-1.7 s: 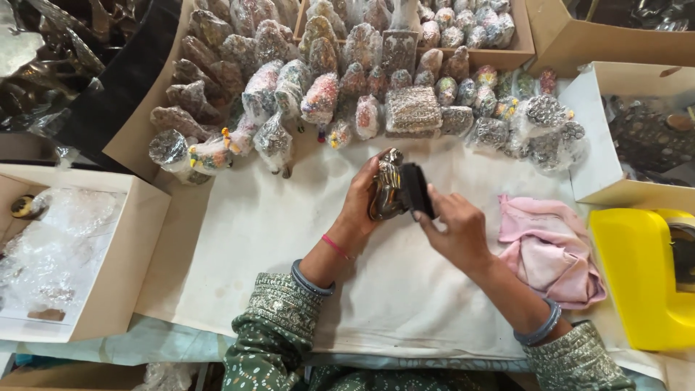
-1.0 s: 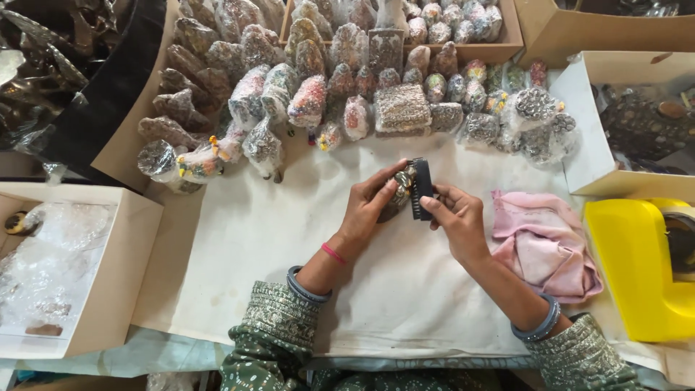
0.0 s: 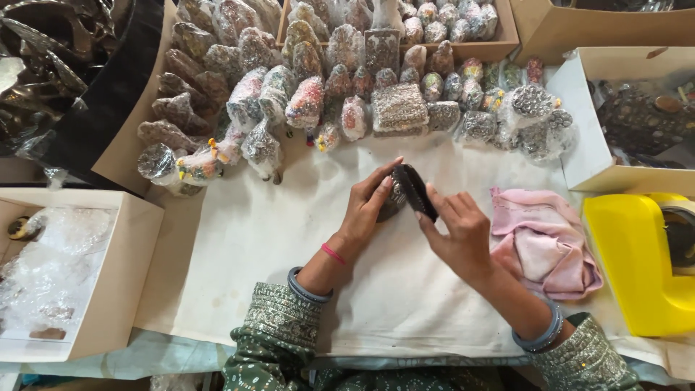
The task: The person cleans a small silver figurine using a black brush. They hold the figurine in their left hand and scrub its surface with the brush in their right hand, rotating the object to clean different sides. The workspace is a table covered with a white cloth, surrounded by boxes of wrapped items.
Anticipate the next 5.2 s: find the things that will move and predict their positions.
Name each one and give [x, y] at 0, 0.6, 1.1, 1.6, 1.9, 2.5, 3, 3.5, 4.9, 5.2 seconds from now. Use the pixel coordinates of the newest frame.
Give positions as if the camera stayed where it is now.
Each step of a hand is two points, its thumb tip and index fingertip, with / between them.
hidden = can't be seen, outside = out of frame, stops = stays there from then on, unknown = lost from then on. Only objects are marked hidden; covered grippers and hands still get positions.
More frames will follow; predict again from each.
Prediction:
small silver animal figurine: [393, 195] [384, 188] [384, 187] [384, 186] [380, 185] [371, 182] [372, 182] [376, 183] [412, 188] [406, 190]
black cleaning brush: [414, 192] [436, 173] [426, 177] [416, 190] [411, 192] [402, 186] [418, 191] [415, 189] [444, 193] [417, 188]
left hand: [390, 179]/[400, 159] [370, 167]/[386, 153] [371, 166]/[386, 151] [372, 166]/[389, 154] [367, 164]/[385, 155] [352, 158]/[373, 150] [347, 160]/[371, 153] [352, 159]/[374, 149] [422, 217]/[402, 145] [419, 225]/[394, 142]
right hand: [423, 213]/[430, 182] [444, 195]/[442, 167] [428, 202]/[437, 172] [424, 202]/[422, 182] [415, 207]/[415, 188] [410, 205]/[417, 180] [431, 211]/[431, 189] [422, 207]/[430, 191] [446, 218]/[459, 185] [415, 211]/[424, 174]

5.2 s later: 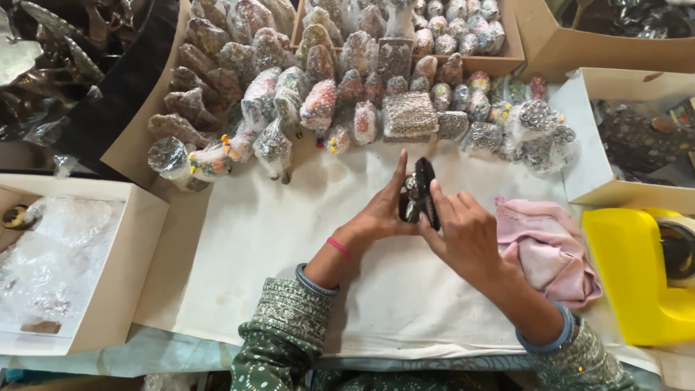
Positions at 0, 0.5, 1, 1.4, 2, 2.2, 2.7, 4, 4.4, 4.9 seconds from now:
small silver animal figurine: [412, 197] [416, 193] [417, 189] [411, 194] [414, 193] [412, 193] [418, 188] [420, 186] [420, 187] [417, 190]
black cleaning brush: [427, 193] [444, 224] [456, 207] [405, 165] [413, 171] [404, 170] [423, 200] [426, 209] [437, 217] [438, 205]
left hand: [423, 231]/[402, 150] [423, 239]/[406, 151] [416, 224]/[411, 162] [421, 213]/[413, 171] [421, 213]/[415, 171] [422, 212]/[414, 170] [419, 218]/[415, 168] stops
right hand: [423, 216]/[434, 180] [452, 251]/[449, 219] [468, 235]/[465, 197] [429, 184]/[419, 158] [440, 192]/[427, 168] [438, 191]/[417, 162] [434, 222]/[431, 194] [436, 230]/[434, 199] [448, 239]/[447, 210] [444, 229]/[451, 193]

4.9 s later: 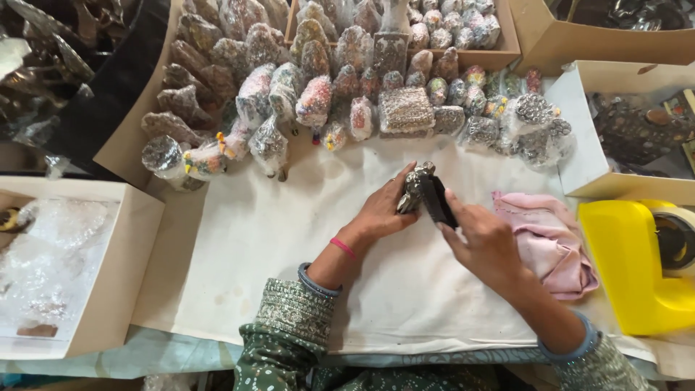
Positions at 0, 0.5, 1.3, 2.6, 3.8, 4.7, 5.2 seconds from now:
small silver animal figurine: [415, 187] [415, 189] [412, 189] [410, 194] [397, 185] [392, 180] [399, 168]
black cleaning brush: [437, 202] [458, 191] [435, 185] [435, 188] [446, 180] [423, 199] [423, 197]
left hand: [416, 217]/[413, 161] [416, 218]/[412, 161] [415, 216]/[414, 162] [411, 189]/[413, 163] [401, 177]/[395, 165] [385, 162]/[392, 160] [393, 156]/[382, 131]
right hand: [444, 226]/[450, 190] [452, 216]/[469, 181] [440, 193]/[437, 177] [430, 207]/[438, 193] [442, 199]/[459, 183] [436, 210]/[433, 188] [435, 215]/[438, 188]

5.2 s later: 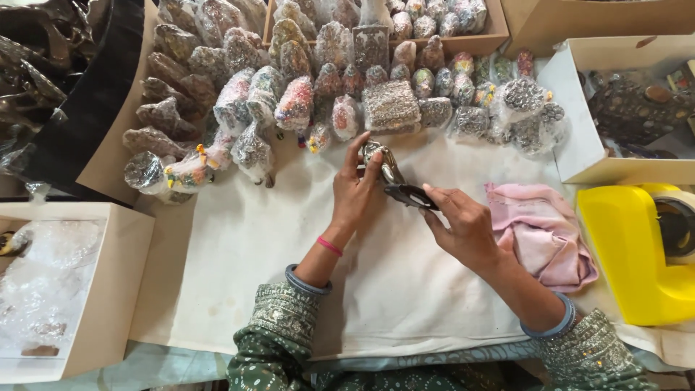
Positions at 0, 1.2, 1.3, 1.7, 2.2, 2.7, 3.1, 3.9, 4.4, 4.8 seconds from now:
black cleaning brush: [410, 195] [429, 171] [418, 177] [426, 179] [424, 181] [417, 182] [428, 168] [423, 183] [428, 174] [425, 186]
left hand: [377, 155]/[365, 131] [391, 168]/[376, 150] [392, 168]/[377, 152] [394, 171]/[378, 158] [404, 181]/[383, 161] [385, 172]/[371, 161] [384, 170]/[372, 160] [395, 184]/[377, 158] [386, 179]/[368, 157] [395, 186]/[371, 151]
right hand: [424, 212]/[424, 185] [425, 189]/[437, 163] [418, 197]/[430, 170] [430, 192]/[431, 173] [421, 198]/[426, 175] [419, 201]/[430, 175] [428, 188]/[440, 162] [427, 195]/[432, 179] [428, 188]/[432, 172] [428, 197]/[432, 180]

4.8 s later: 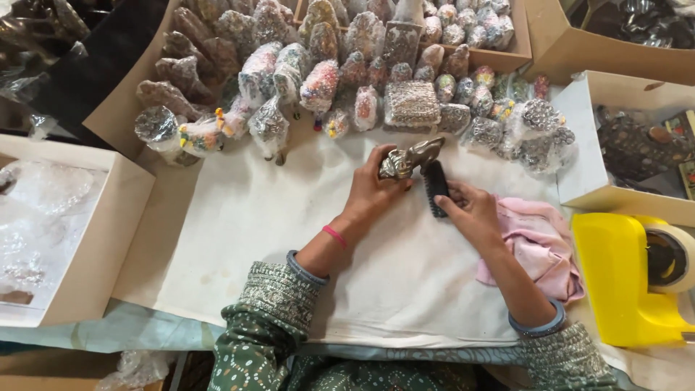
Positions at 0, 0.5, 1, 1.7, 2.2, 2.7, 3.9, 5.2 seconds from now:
small silver animal figurine: [409, 159] [410, 159] [411, 159] [408, 158] [410, 156] [412, 155] [432, 167] [435, 166]
black cleaning brush: [435, 189] [441, 181] [451, 173] [436, 190] [443, 180] [458, 174] [453, 199] [434, 189]
left hand: [412, 183]/[395, 144] [409, 186]/[403, 149] [412, 183]/[407, 149] [406, 182]/[403, 147] [408, 179]/[402, 145] [412, 179]/[407, 144] [415, 194]/[412, 174] [414, 200]/[410, 183]
right hand: [438, 199]/[443, 184] [443, 192]/[446, 178] [453, 185]/[458, 170] [444, 197]/[447, 185] [448, 186]/[445, 182] [463, 181]/[459, 179] [454, 206]/[464, 196] [453, 204]/[437, 187]

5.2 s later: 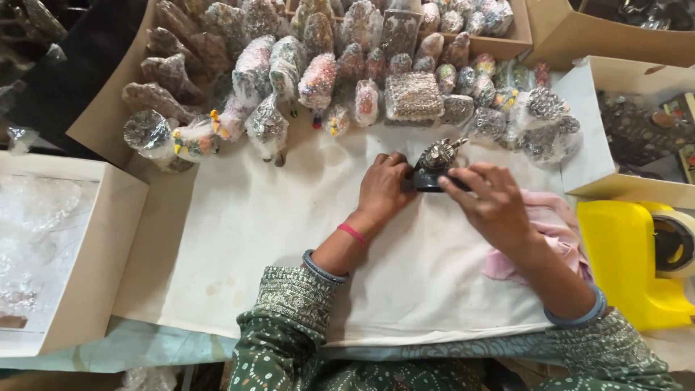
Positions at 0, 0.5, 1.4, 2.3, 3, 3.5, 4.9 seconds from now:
small silver animal figurine: [437, 157] [439, 159] [454, 165] [441, 161] [449, 157] [453, 153] [448, 157]
black cleaning brush: [439, 181] [443, 190] [500, 170] [449, 191] [450, 184] [441, 185] [444, 192]
left hand: [416, 193]/[411, 175] [418, 195]/[412, 176] [468, 181]/[467, 140] [418, 170]/[446, 126] [430, 171]/[430, 128] stops
right hand: [459, 196]/[443, 179] [461, 201]/[456, 183] [498, 181]/[512, 161] [469, 195]/[459, 184] [461, 201]/[467, 183] [451, 202]/[450, 182] [455, 204]/[456, 184]

